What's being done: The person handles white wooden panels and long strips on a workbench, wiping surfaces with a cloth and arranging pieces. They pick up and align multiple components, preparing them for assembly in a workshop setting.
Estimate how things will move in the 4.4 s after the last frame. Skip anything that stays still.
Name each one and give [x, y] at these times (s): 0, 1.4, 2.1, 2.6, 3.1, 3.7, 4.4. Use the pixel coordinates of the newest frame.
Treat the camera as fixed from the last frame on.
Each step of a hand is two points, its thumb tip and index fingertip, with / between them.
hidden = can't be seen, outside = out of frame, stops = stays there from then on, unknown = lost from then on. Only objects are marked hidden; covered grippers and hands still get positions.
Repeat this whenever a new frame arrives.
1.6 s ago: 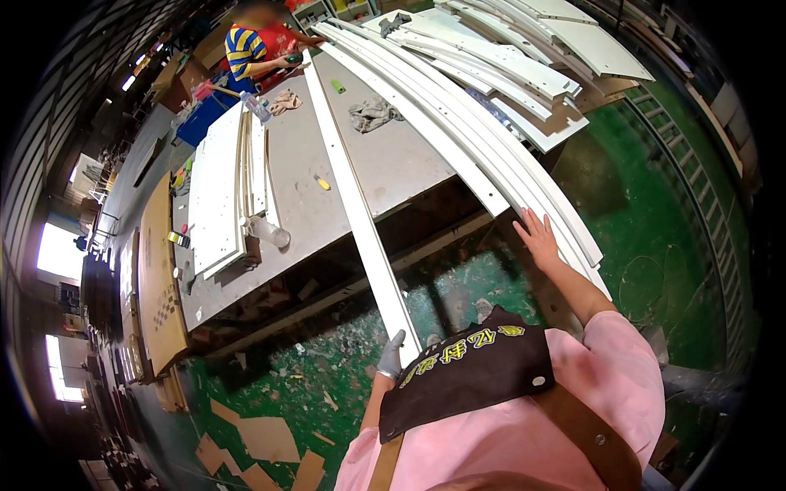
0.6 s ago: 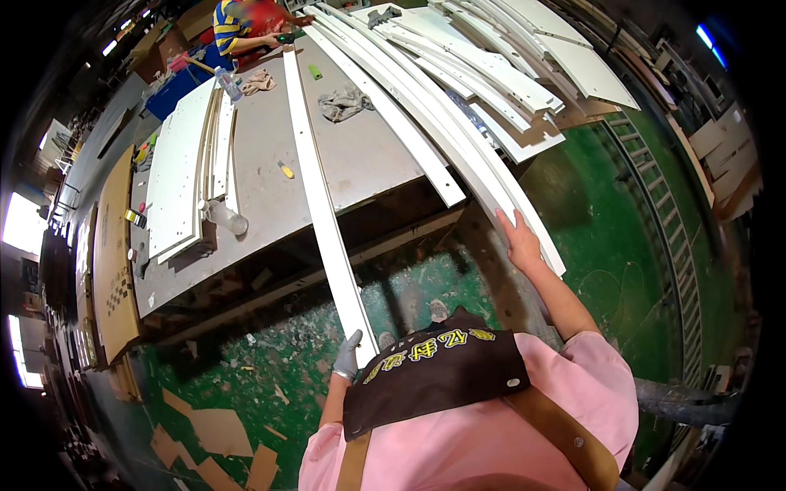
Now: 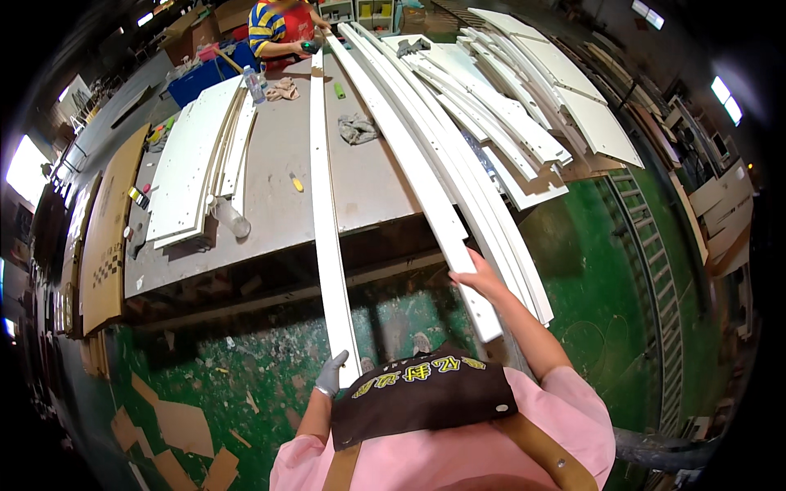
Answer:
stack of long white strips: [324, 215] [329, 220] [338, 221] [345, 268] [350, 313] [356, 329] [358, 338]
white strip with small holes: [418, 172] [354, 197] [359, 215] [371, 271] [374, 313] [379, 323] [380, 332]
left hand: [343, 352]/[350, 354] [349, 351]/[355, 350] [367, 354]/[366, 345] [366, 340]/[371, 338] [343, 342]/[364, 336] [362, 359]/[370, 353] [360, 358]/[369, 355]
right hand: [453, 275]/[455, 254] [365, 283]/[369, 282] [374, 329]/[378, 324] [376, 327]/[379, 324] [371, 316]/[372, 320] [372, 323]/[373, 326] [373, 324]/[374, 326]

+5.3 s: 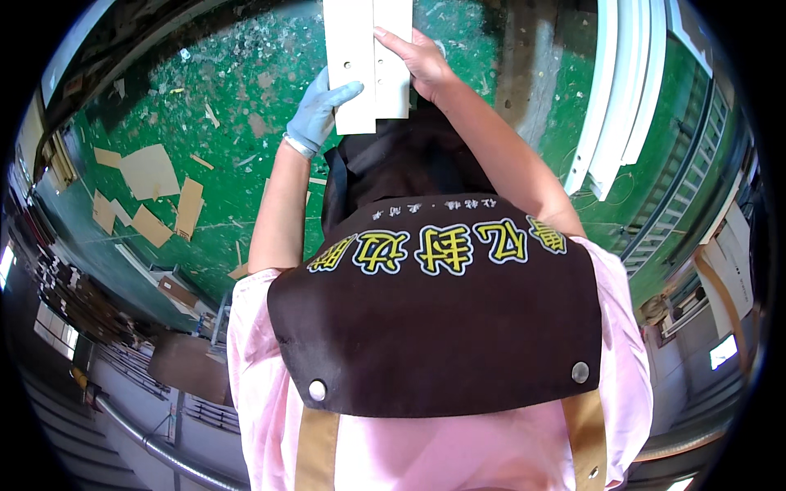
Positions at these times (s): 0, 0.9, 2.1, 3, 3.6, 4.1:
stack of long white strips: [350, 55] [353, 64] [347, 58] outside hidden hidden
white strip with small holes: [393, 52] [397, 59] [393, 58] outside hidden hidden
left hand: [362, 85]/[362, 61] [300, 99]/[354, 84] [306, 93]/[353, 82] [334, 63]/[364, 56] [332, 51]/[356, 48] [348, 49]/[372, 49]
right hand: [377, 34]/[374, 31] [397, 66]/[385, 61] [415, 71]/[387, 70] [422, 82]/[395, 83] [389, 22]/[390, 21] [388, 23]/[391, 24]

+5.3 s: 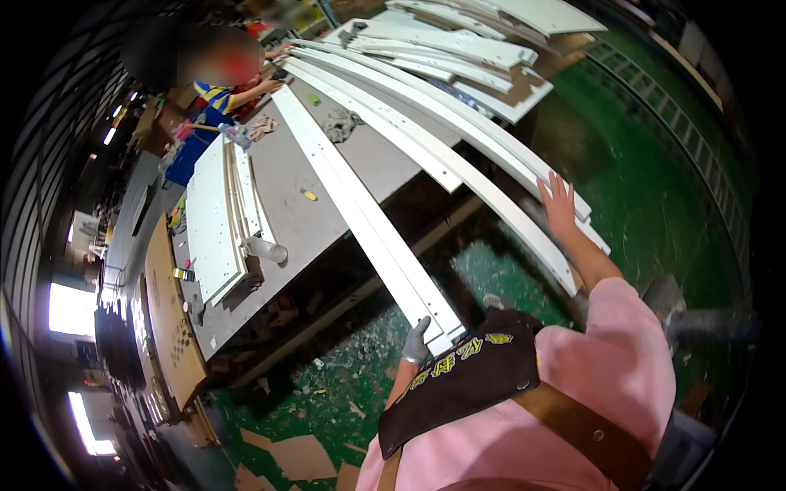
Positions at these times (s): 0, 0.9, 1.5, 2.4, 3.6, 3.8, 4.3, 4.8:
stack of long white strips: [354, 218] [362, 217] [369, 219] [356, 232] [361, 215] [359, 214] [363, 199] [355, 208]
long white drilled strip: [473, 129] [432, 148] [384, 186] [371, 227] hidden hidden hidden hidden
medium white drilled strip: hidden hidden hidden hidden [446, 136] [412, 132] [408, 119] [382, 115]
left hand: [427, 319]/[437, 314] [429, 314]/[439, 308] [423, 311]/[441, 304] [416, 323]/[427, 312] [420, 319]/[425, 311] [419, 318]/[424, 312] [426, 310]/[427, 303] [420, 317]/[422, 309]
right hand: [547, 204]/[538, 178] [524, 222]/[520, 204] [457, 264]/[455, 253] [425, 270]/[431, 268] [523, 206]/[514, 163] [498, 214]/[489, 172] [434, 160]/[423, 130] [403, 144]/[395, 111]

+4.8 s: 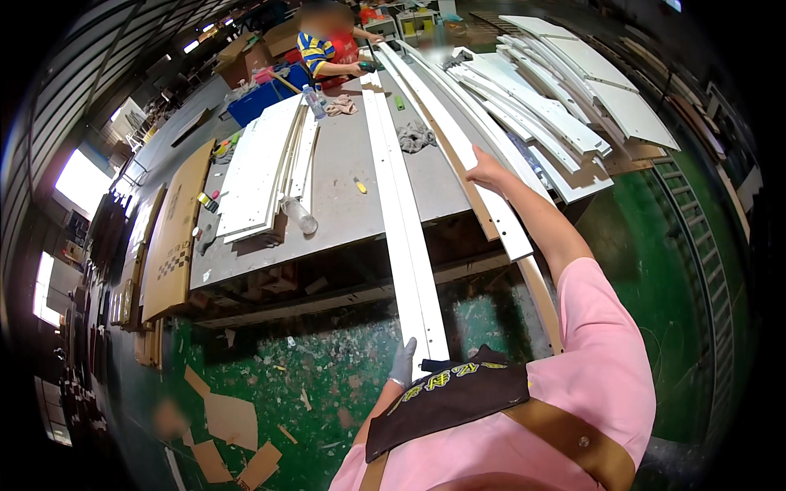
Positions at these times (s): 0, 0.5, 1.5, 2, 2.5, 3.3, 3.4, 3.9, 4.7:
stack of long white strips: [400, 215] [400, 217] [405, 241] [401, 213] [400, 214] [399, 220] [401, 222] [399, 229] [402, 244]
medium white drilled strip: [459, 145] [439, 151] [458, 156] [458, 156] [458, 156] hidden hidden hidden hidden
long white strip with small holes: hidden hidden hidden [526, 174] [512, 158] [483, 179] [481, 180] [410, 204] [414, 224]
right hand: [468, 178]/[473, 146] [444, 184]/[451, 154] [420, 292]/[436, 260] [538, 244]/[553, 229] [562, 270]/[574, 263] [539, 267]/[529, 269] [535, 270]/[522, 273] [442, 280]/[432, 290] [499, 272]/[500, 260]

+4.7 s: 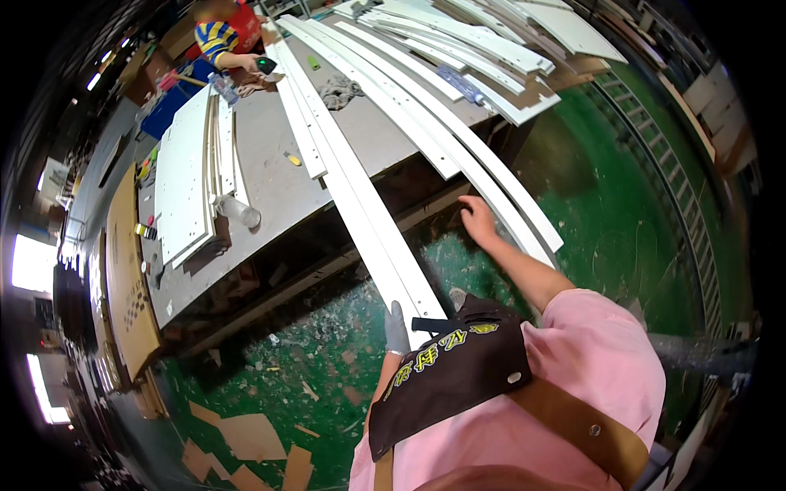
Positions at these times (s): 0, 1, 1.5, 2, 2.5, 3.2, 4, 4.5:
stack of long white strips: [354, 209] [354, 204] [356, 194] [356, 189] [357, 190] [356, 197] [354, 185] [353, 190]
long white strip with large hole: [464, 166] [464, 166] [447, 143] [430, 144] [389, 113] [337, 133] [324, 167] [318, 188]
left hand: [394, 300]/[404, 294] [393, 305]/[397, 303] [376, 274]/[360, 274] [401, 278]/[364, 268] [399, 276]/[363, 267] [401, 276]/[365, 267] [348, 272]/[349, 262] [361, 274]/[350, 260]
right hand: [464, 210]/[462, 198] [527, 251]/[528, 225] [520, 253]/[533, 222] [475, 235]/[489, 217] [418, 183]/[431, 166] [361, 197]/[373, 180] [360, 250]/[369, 235] [406, 282]/[404, 253]

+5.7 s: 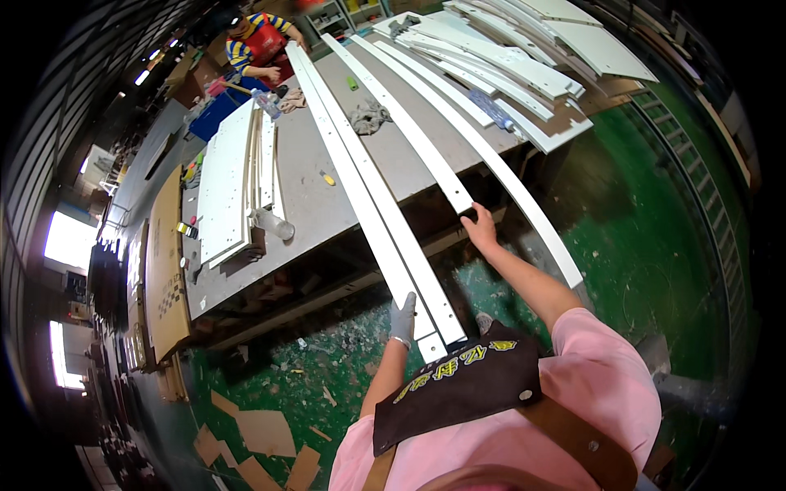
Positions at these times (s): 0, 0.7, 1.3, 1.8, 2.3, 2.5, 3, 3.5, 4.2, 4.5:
stack of long white strips: [377, 209] [372, 200] [370, 212] [361, 182] [371, 194] [370, 198] [380, 206] [361, 198] [370, 186] [373, 197]
short white drilled strip: [407, 125] [402, 117] [379, 84] [379, 84] [379, 84] [379, 84] [346, 136] hidden hidden hidden
narrow long white strip: [494, 160] [494, 160] [494, 160] [494, 160] [494, 160] [494, 160] [494, 160] [494, 160] [466, 123] [485, 139]
left hand: [412, 294]/[410, 290] [415, 295]/[412, 294] [410, 301]/[418, 301] [409, 295]/[410, 294] [411, 282]/[414, 282] [407, 280]/[411, 280] [394, 285]/[409, 278] [389, 304]/[375, 307] [435, 285]/[400, 284] [433, 286]/[401, 280]
right hand: [462, 219]/[473, 204] [446, 187]/[453, 189] [418, 283]/[426, 292] [416, 276]/[430, 286] [421, 266]/[423, 280] [418, 262]/[420, 276] [423, 260]/[423, 275] [497, 188]/[497, 174] [551, 237]/[555, 225] [564, 233]/[549, 236]

